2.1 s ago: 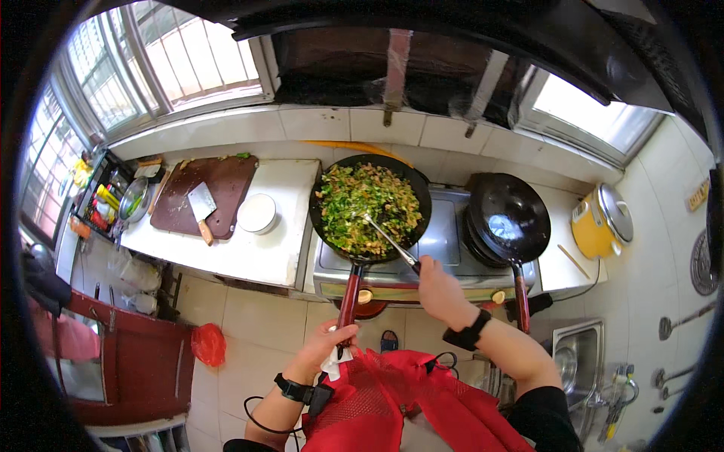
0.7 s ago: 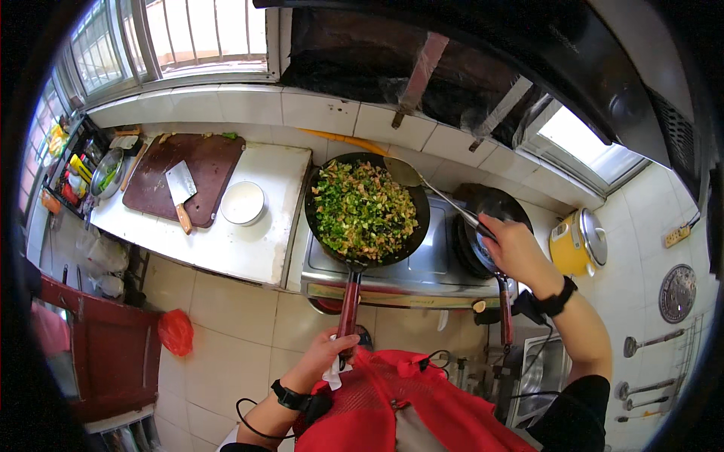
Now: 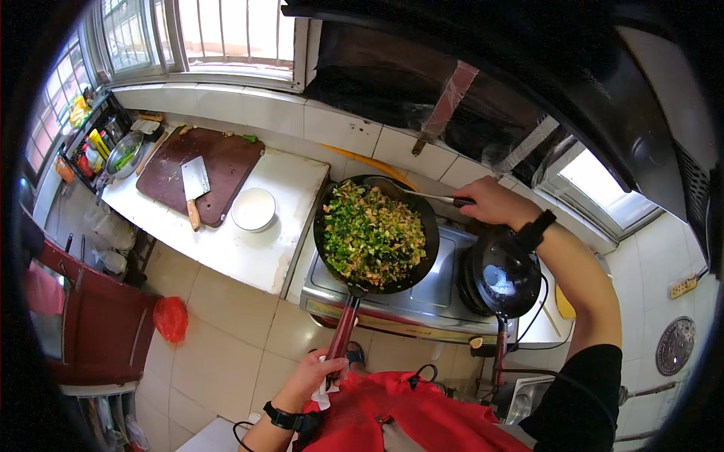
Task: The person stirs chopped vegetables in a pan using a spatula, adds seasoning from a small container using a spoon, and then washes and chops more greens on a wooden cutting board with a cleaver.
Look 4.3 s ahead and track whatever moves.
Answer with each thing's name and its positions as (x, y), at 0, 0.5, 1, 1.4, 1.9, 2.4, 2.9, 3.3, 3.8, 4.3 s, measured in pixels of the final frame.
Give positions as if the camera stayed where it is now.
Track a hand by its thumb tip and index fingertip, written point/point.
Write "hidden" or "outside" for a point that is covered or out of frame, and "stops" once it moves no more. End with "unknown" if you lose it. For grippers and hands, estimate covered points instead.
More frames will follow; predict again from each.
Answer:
metal spatula with black handle: (428, 195) (439, 245) (437, 244) (434, 252) (455, 241) (452, 264) (420, 285) (405, 294) (414, 292) (430, 263)
right hand: (466, 211)/(454, 193) (502, 291)/(483, 261) (471, 254)/(467, 257) (467, 289)/(466, 266) (501, 280)/(500, 252) (505, 251)/(522, 257) (446, 309)/(452, 311) (412, 323)/(420, 329) (419, 333)/(425, 335) (451, 323)/(463, 317)

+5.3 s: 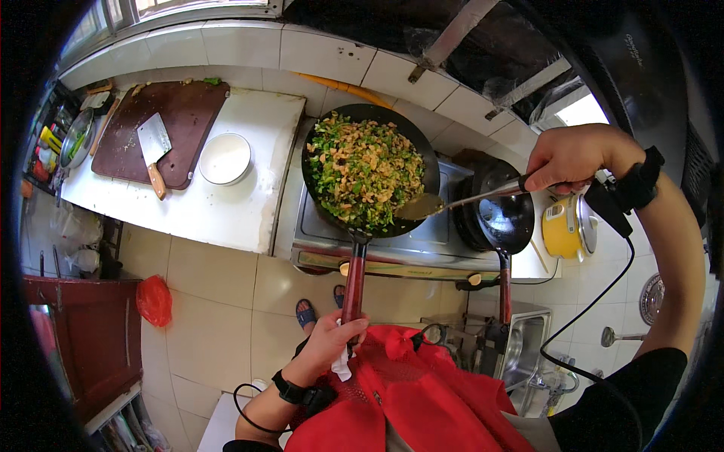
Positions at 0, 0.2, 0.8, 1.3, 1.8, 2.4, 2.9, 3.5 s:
metal spatula with black handle: (462, 202) (436, 208) (412, 239) (401, 239) (410, 239) (412, 213) (435, 218) (385, 217)
right hand: (529, 188)/(541, 193) (483, 209)/(493, 213) (433, 271)/(436, 269) (413, 276)/(422, 279) (422, 289)/(428, 290) (441, 273)/(438, 279) (507, 255)/(506, 235) (456, 238)/(459, 227)

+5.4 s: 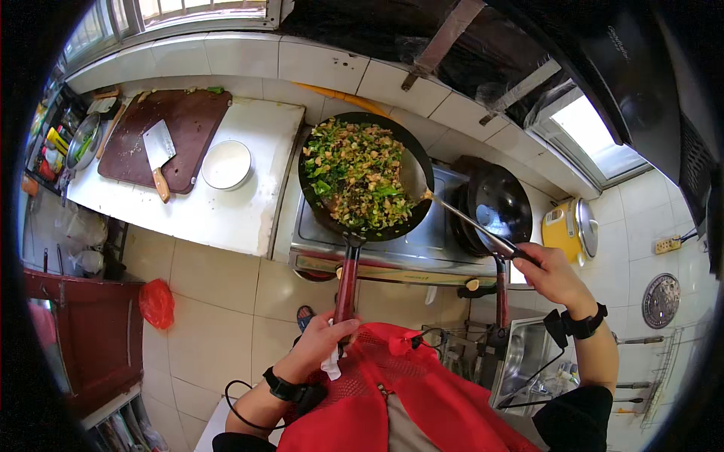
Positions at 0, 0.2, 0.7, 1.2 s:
white paper tissue: (331, 364) (294, 341) (314, 271) (335, 205)
left hand: (354, 321)/(357, 327) (318, 299)/(318, 306) (383, 199)/(381, 193) (369, 182)/(364, 178)
right hand: (515, 264)/(513, 259) (501, 257)/(503, 245) (478, 271)/(482, 255) (485, 282)/(487, 266)

